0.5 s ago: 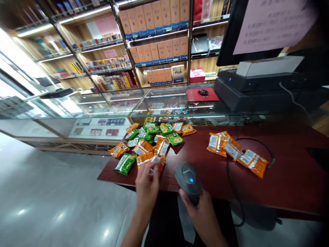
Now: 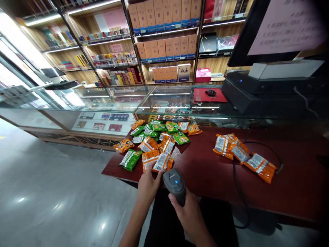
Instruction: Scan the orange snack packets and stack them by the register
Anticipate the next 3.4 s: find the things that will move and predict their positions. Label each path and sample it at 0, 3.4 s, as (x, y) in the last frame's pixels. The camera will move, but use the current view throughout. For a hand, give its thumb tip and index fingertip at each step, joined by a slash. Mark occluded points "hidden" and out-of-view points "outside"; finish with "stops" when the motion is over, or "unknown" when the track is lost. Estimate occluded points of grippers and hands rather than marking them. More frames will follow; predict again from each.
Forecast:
gray handheld barcode scanner: (175, 184) (184, 180)
orange snack packet: (163, 163) (175, 159)
left hand: (162, 169)/(158, 163) (175, 162)/(170, 158)
right hand: (172, 194)/(173, 186) (183, 192)/(190, 180)

